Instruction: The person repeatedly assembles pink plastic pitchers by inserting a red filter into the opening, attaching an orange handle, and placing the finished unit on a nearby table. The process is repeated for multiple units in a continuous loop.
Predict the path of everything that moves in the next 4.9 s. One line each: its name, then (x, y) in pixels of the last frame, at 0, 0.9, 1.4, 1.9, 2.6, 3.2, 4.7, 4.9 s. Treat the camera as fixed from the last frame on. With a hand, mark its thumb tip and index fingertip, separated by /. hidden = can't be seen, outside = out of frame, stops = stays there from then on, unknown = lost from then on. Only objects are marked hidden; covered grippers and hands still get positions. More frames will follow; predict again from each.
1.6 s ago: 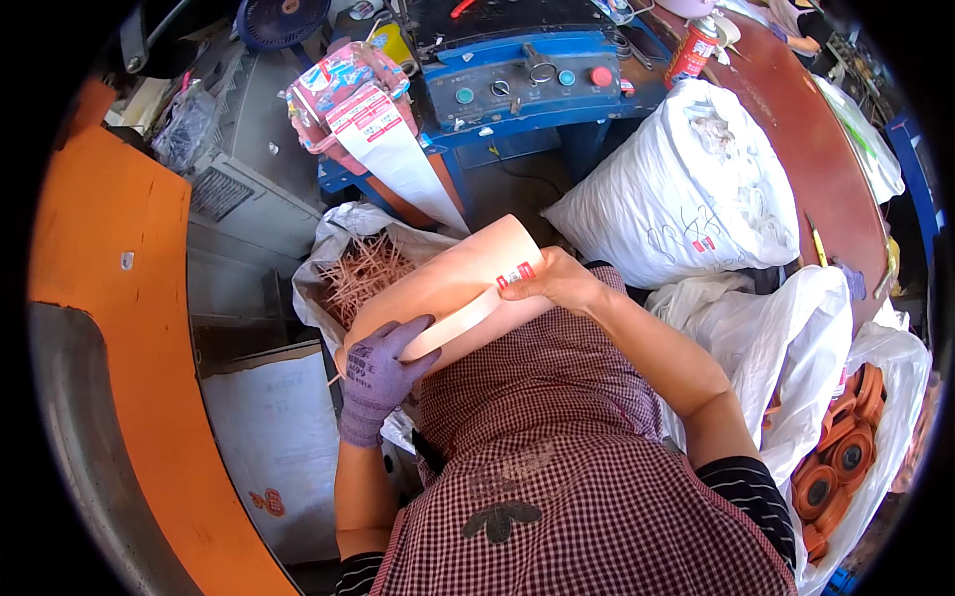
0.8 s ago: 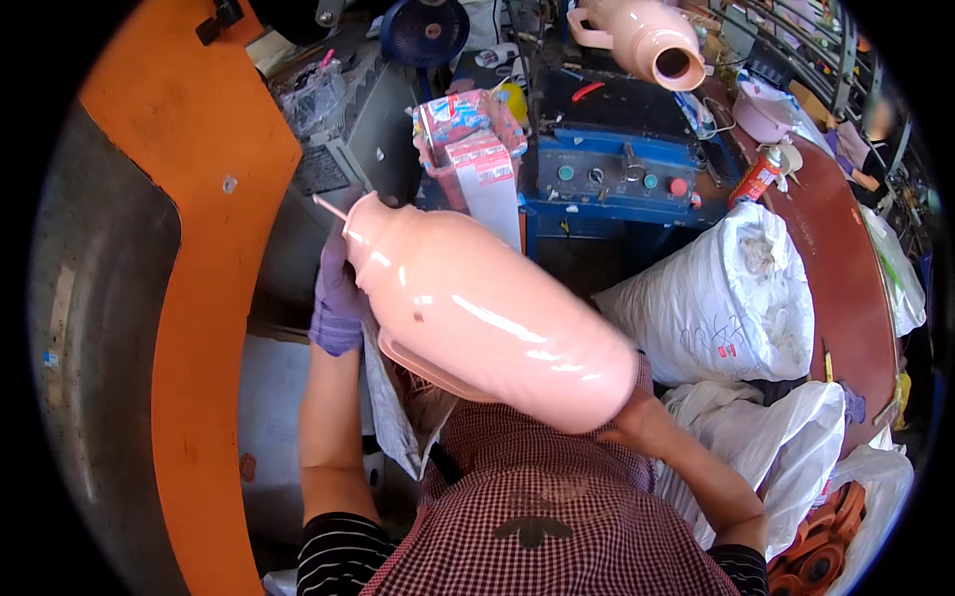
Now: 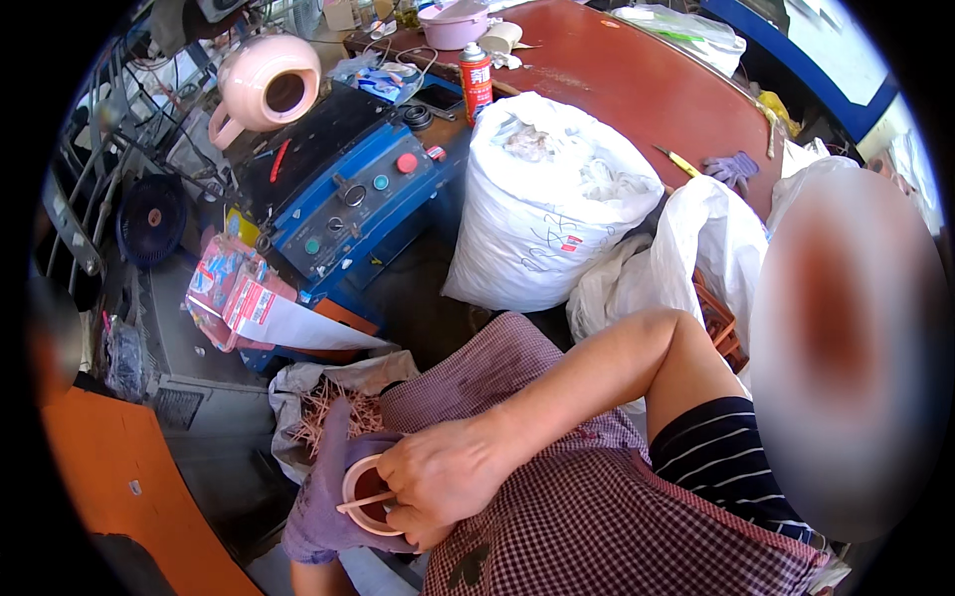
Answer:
pink plastic pitcher: (373, 484) (370, 386) (374, 407) (383, 403) (386, 398) (339, 413) (254, 74) (253, 73)
pink plastic pitcher: (269, 82) (269, 82) hidden hidden hidden (248, 92) (540, 331) (535, 327)
translucent sealing ring: hidden (519, 149) (405, 400) (412, 410) (399, 417) hidden hidden hidden
left hand: (353, 516)/(296, 411) (420, 407)/(315, 358) (456, 399)/(361, 353) (463, 400)/(385, 352) (451, 406)/(383, 364) (370, 421)/(287, 393) (288, 127)/(299, 76) (286, 126)/(299, 75)
right hand: (423, 529)/(412, 510) (524, 160)/(524, 156) (440, 410)/(419, 407) (437, 408)/(415, 401) (423, 410)/(403, 411) (294, 165)/(263, 105) (521, 296)/(516, 248) (521, 297)/(515, 247)

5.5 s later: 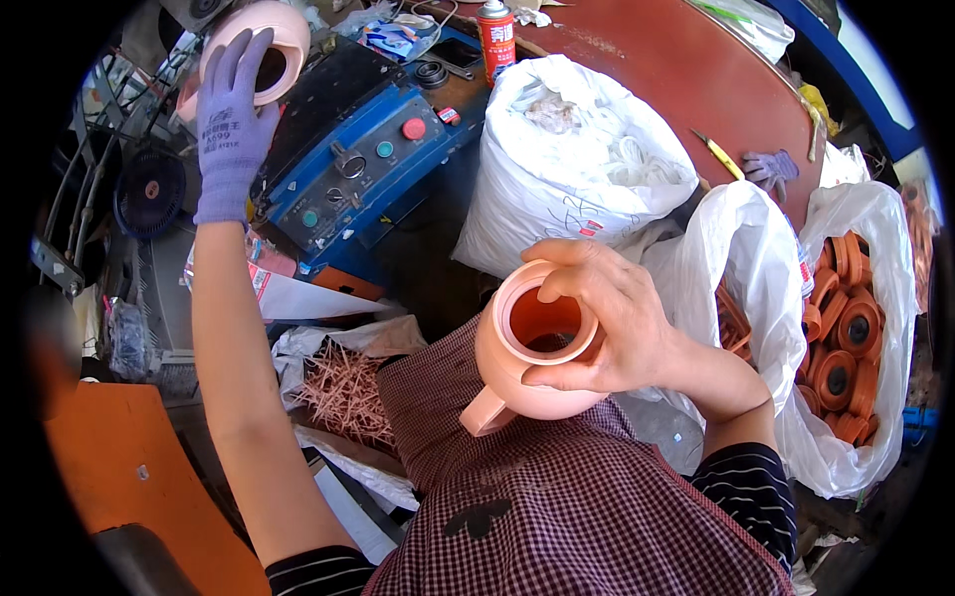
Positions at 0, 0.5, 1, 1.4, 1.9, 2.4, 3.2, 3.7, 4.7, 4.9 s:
pink plastic pitcher: (540, 346) (470, 367) (371, 380) (385, 390) (399, 407) (394, 396) (378, 372) (380, 332) (381, 378) (384, 380)
translucent sealing ring: hidden hidden hidden hidden (439, 441) (410, 423) (479, 67) hidden hidden hidden
left hand: (266, 91)/(263, 30) (499, 437)/(411, 319) (445, 428)/(398, 391) (465, 430)/(418, 380) (472, 433)/(405, 369) (457, 420)/(388, 359) (407, 403)/(289, 345) (423, 361)/(335, 302) (454, 397)/(371, 348) (456, 401)/(371, 348)
right hand: (528, 376)/(552, 293) (483, 475)/(451, 410) (474, 467)/(440, 429) (475, 450)/(470, 440) (464, 430)/(461, 427) (436, 419)/(431, 418) (492, 86)/(494, 85) (582, 74)/(585, 70) (439, 397)/(425, 394) (439, 407)/(428, 403)

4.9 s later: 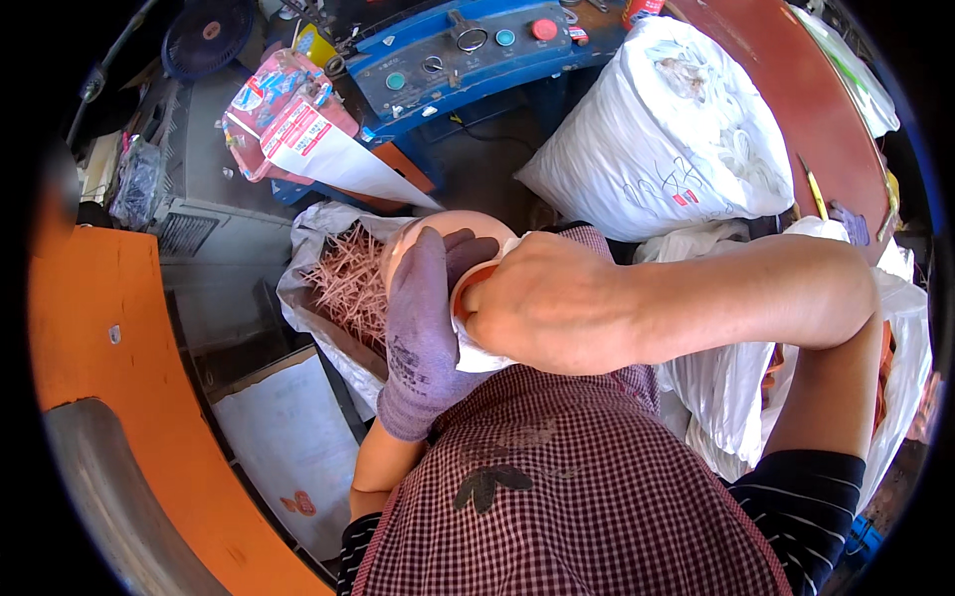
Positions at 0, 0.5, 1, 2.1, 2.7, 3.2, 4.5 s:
pink plastic pitcher: (452, 276) (457, 283) (441, 252) (447, 235) (439, 273) (470, 291) (483, 230)
white wiping cloth: (480, 346) (562, 136) (642, 40) outside stops
translucent sealing ring: hidden hidden hidden (704, 23) (479, 284) hidden hidden
left hand: (526, 324)/(451, 233) (512, 323)/(454, 243) (476, 300)/(376, 198) (494, 281)/(387, 180) (532, 305)/(465, 210) (514, 333)/(466, 251) (428, 324)/(393, 274)
right hand: (511, 327)/(496, 317) (561, 141)/(545, 120) (646, 45)/(650, 30) (694, 36)/(703, 38) (512, 309)/(490, 302) (503, 344)/(502, 338) (882, 283)/(884, 280)

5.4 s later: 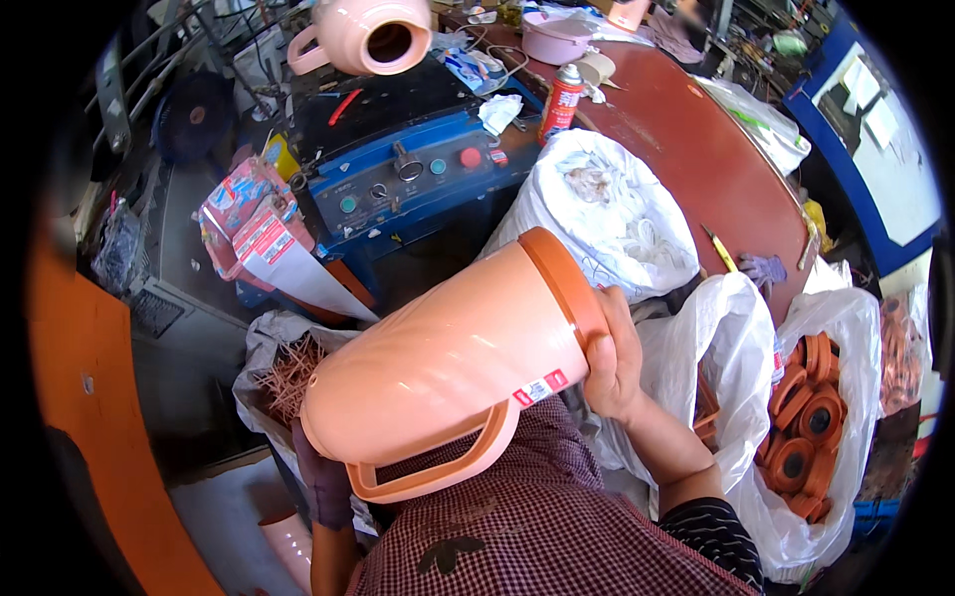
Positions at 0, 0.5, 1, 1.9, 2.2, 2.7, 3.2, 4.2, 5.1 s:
pink plastic pitcher: (448, 365) (430, 379) (400, 348) (407, 387) (418, 385) (415, 439) (498, 423) (596, 247) (643, 48)
orange round pitcher base: (569, 286) (552, 288) (492, 295) (550, 418) (547, 393) hidden hidden hidden (625, 74)
orange U-shaped handle: hidden hidden hidden (686, 390) (807, 208) (394, 248) (448, 252) (408, 56) hidden
left hand: (342, 425)/(317, 403) (290, 454)/(250, 386) (307, 387)/(310, 354) (354, 388)/(320, 299) (386, 409)/(307, 295) (438, 494)/(358, 394) (419, 380)/(424, 343) (402, 234)/(425, 193) (342, 412)/(347, 409)
right hand: (591, 335)/(575, 289) (593, 293)/(563, 292) (546, 395)/(559, 344) (692, 356)/(688, 348) (798, 300)/(781, 326) (443, 318)/(425, 323) (554, 315)/(554, 344) (616, 362)/(624, 324) (678, 141)/(690, 126)

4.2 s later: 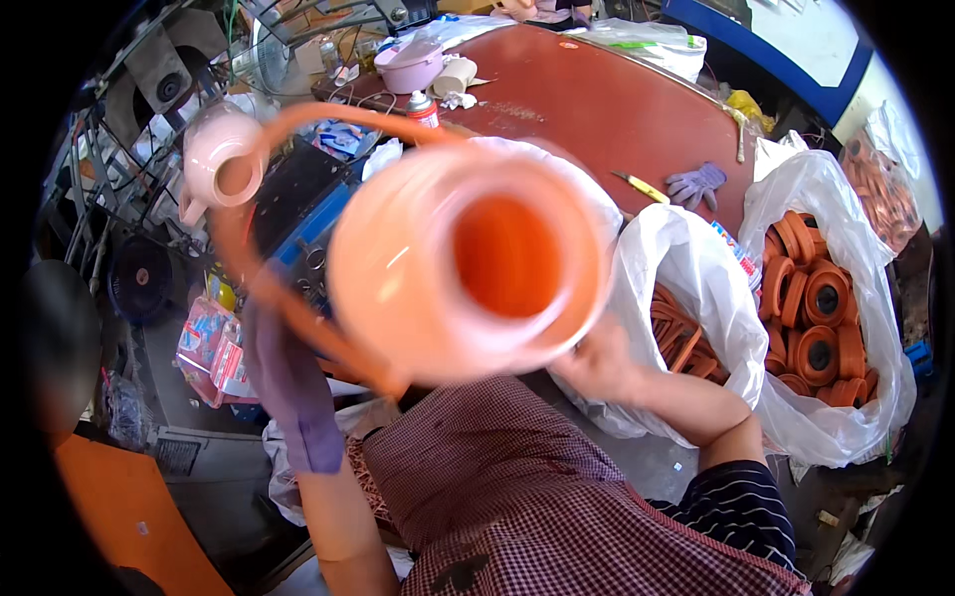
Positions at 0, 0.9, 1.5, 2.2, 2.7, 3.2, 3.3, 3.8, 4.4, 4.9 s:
pink plastic pitcher: (470, 261) (497, 29) stops
pink plastic pitcher: outside outside outside outside (285, 516) (303, 501) (305, 498) (306, 498) (287, 501) (222, 528)
red and white sticker: hidden hidden hidden hidden hidden (340, 421) (345, 438) (344, 445) (359, 439) (394, 430)
thin pink plastic sprue: hidden hidden outside outside (401, 594) (393, 589) (392, 588) (394, 587) (385, 586) (293, 561)
left hand: (281, 336)/(295, 293) (356, 482)/(361, 477) outside outside (377, 531)/(324, 494) (368, 532)/(324, 493) (367, 531)/(324, 491) (368, 530)/(326, 487) (371, 529)/(323, 482) (290, 531)/(297, 505)
right hand: (536, 356)/(528, 318) (562, 105)/(568, 85) (563, 143)/(561, 137) (298, 335)/(283, 331) (247, 352)/(244, 349) (338, 416)/(342, 413) (344, 429)/(348, 425) (344, 438)/(347, 433) (358, 436)/(351, 423) (382, 445)/(380, 435)

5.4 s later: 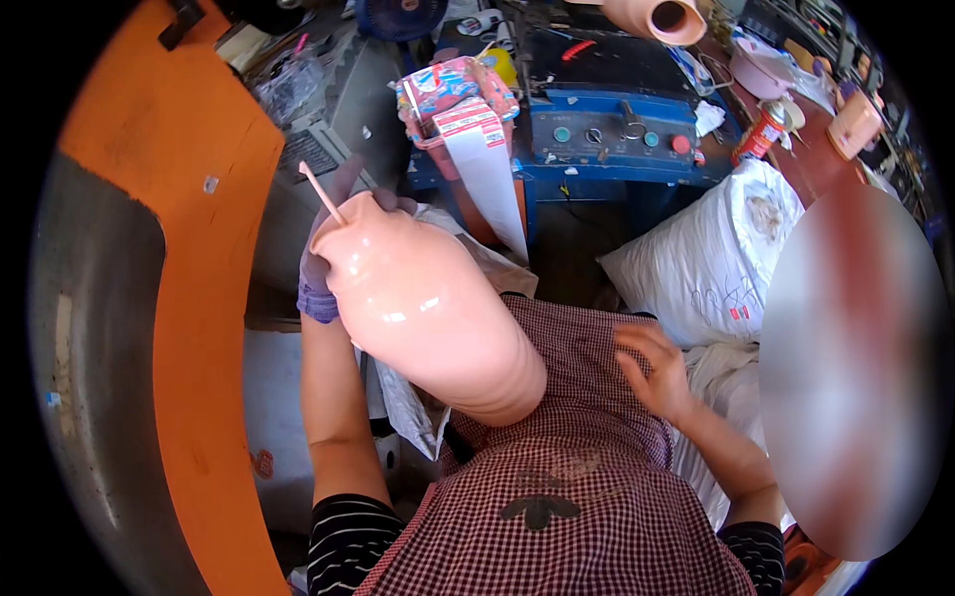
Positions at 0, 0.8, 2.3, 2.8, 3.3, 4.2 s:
pink plastic pitcher: (654, 15) (654, 15) (654, 15) hidden hidden (720, 85)
pink plastic pitcher: (430, 310) (526, 380) (552, 294) (566, 301) (575, 303) (477, 182)
translucent sealing ring: hidden hidden (584, 253) (591, 316) hidden hidden
thin pink plastic sprue: (321, 192) (503, 379) hidden hidden hidden hidden
left hand: (324, 263)/(375, 162) (514, 445)/(571, 298) (599, 325)/(554, 246) (623, 348)/(599, 261) (622, 346)/(606, 274) (474, 248)/(266, 134)
right hand: (611, 371)/(615, 344) (521, 449)/(525, 422) (597, 296)/(591, 270) (605, 347)/(593, 332) (621, 344)/(601, 341) (752, 210)/(771, 144)

